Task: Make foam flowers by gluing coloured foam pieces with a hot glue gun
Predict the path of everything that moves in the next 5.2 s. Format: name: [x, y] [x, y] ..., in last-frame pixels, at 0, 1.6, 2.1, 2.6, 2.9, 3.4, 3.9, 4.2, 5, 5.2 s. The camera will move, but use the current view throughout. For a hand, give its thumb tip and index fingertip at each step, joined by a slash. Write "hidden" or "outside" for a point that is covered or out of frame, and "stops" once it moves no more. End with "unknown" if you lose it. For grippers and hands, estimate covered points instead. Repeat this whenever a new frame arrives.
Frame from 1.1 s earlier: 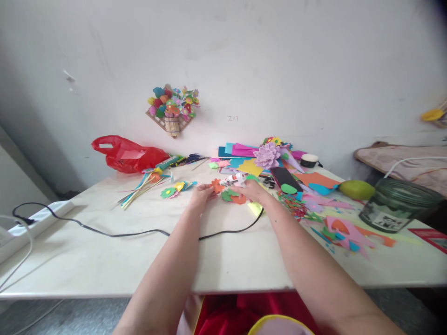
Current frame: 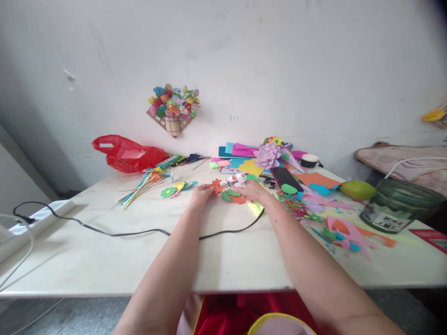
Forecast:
white hot glue gun: [237, 179] [239, 174] [238, 176] [236, 178] [235, 181] [233, 182] [210, 199] [222, 199] stops
orange foam flower: [217, 186] [217, 183] [216, 183] [216, 183] [215, 184] [204, 173] [206, 170] [211, 172] [217, 178] [221, 180]
left hand: [217, 188]/[215, 187] [214, 184]/[215, 183] [214, 185]/[215, 183] [215, 185]/[216, 184] [215, 185]/[216, 184] [201, 176]/[201, 176] [203, 174]/[203, 173] [207, 176]/[208, 175] [214, 179]/[213, 180] [218, 181]/[218, 182]
right hand: [232, 189]/[237, 193] [235, 184]/[239, 190] [233, 186]/[235, 190] [232, 188]/[231, 185] [231, 190]/[232, 186] [230, 189]/[234, 182] [217, 203]/[212, 195] [227, 189]/[226, 188] [246, 188]/[247, 188] [239, 180]/[239, 177]

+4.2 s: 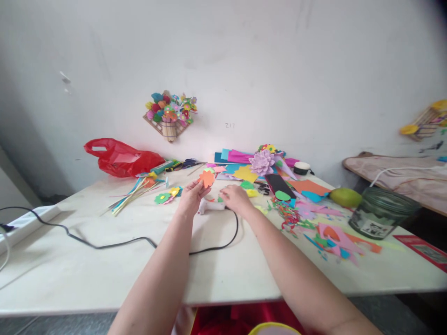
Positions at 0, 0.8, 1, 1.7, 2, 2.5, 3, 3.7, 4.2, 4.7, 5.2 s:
orange foam flower: [207, 179] [213, 184] [217, 186] [222, 191] [223, 191] [222, 190] [225, 191] [226, 189] [222, 190] [219, 193] [220, 194]
left hand: [203, 182]/[204, 181] [210, 186]/[209, 186] [214, 188]/[214, 188] [219, 190]/[221, 189] [219, 190]/[221, 190] [218, 190]/[220, 189] [221, 191]/[223, 190] [221, 190]/[221, 189] [221, 188]/[221, 191] [225, 192]/[223, 193] [221, 188]/[223, 194]
right hand: [222, 195]/[221, 195] [242, 195]/[242, 194] [235, 186]/[234, 183] [223, 188]/[222, 186] [224, 188]/[222, 186] [225, 185]/[224, 179] [224, 187]/[224, 192] [228, 182]/[225, 189] [227, 185]/[227, 191] stops

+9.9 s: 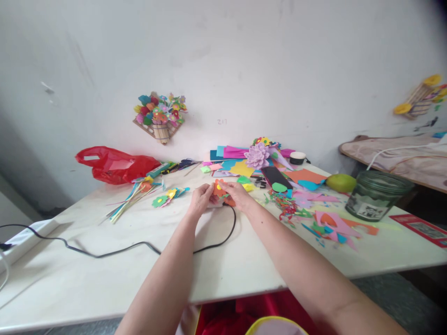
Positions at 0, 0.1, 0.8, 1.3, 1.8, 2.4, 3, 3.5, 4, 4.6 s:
orange foam flower: [219, 188] [219, 187] [218, 185] [205, 179] [171, 186] [161, 201] stops
small yellow flower centre: [219, 187] [219, 185] [218, 184] [205, 179] [171, 186] [160, 200] stops
left hand: [216, 184]/[215, 193] [216, 184]/[216, 194] [214, 185]/[214, 191] [202, 180]/[200, 183] [169, 186]/[169, 189] [153, 199]/[146, 199] [198, 180]/[197, 176] [184, 168]/[186, 168] [174, 162]/[179, 162] [180, 165]/[185, 167]
right hand: [219, 184]/[218, 190] [217, 187]/[218, 190] [223, 180]/[222, 187] [222, 183]/[222, 190] [223, 185]/[222, 190] [218, 191]/[218, 197] [213, 180]/[207, 178] [209, 164]/[207, 163] [209, 169]/[209, 164] [207, 169]/[204, 164]

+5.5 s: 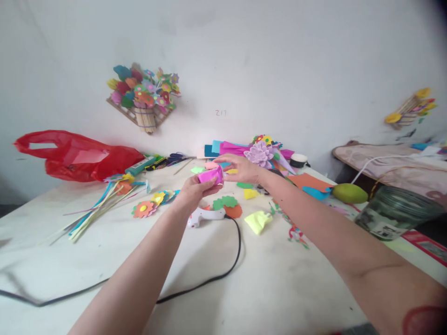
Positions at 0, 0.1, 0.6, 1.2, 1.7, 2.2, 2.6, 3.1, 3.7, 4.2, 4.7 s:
magenta clay packet: [211, 176] [215, 180] [225, 194] [228, 202] [228, 202] [232, 205] [232, 211] [226, 209] [223, 210] stops
left hand: [217, 179]/[218, 176] [221, 184]/[221, 180] [235, 198]/[230, 193] [233, 200]/[232, 195] [218, 196]/[229, 195] [225, 200]/[222, 210] [230, 203]/[230, 205] [239, 219]/[237, 220] [231, 215]/[228, 209] [221, 207]/[221, 205] [220, 206]/[219, 207]
right hand: [224, 179]/[213, 163] [230, 179]/[220, 168] [235, 191]/[233, 194] [237, 195]/[238, 198] [239, 189]/[241, 200] [236, 190]/[234, 196] [233, 194]/[233, 202] [231, 197]/[229, 205] [232, 205]/[229, 205] [233, 203]/[234, 206] [230, 204]/[230, 211]

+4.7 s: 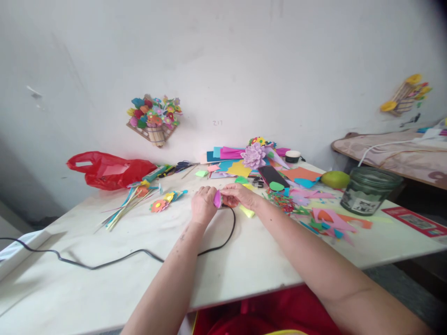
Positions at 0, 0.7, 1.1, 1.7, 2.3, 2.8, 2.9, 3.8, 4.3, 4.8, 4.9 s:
left hand: [216, 196]/[216, 197] [223, 200]/[220, 193] [224, 200]/[217, 197] [222, 200]/[217, 200] [225, 204]/[220, 192] [227, 204]/[218, 193] [227, 203]/[218, 192] [218, 191]/[218, 197] stops

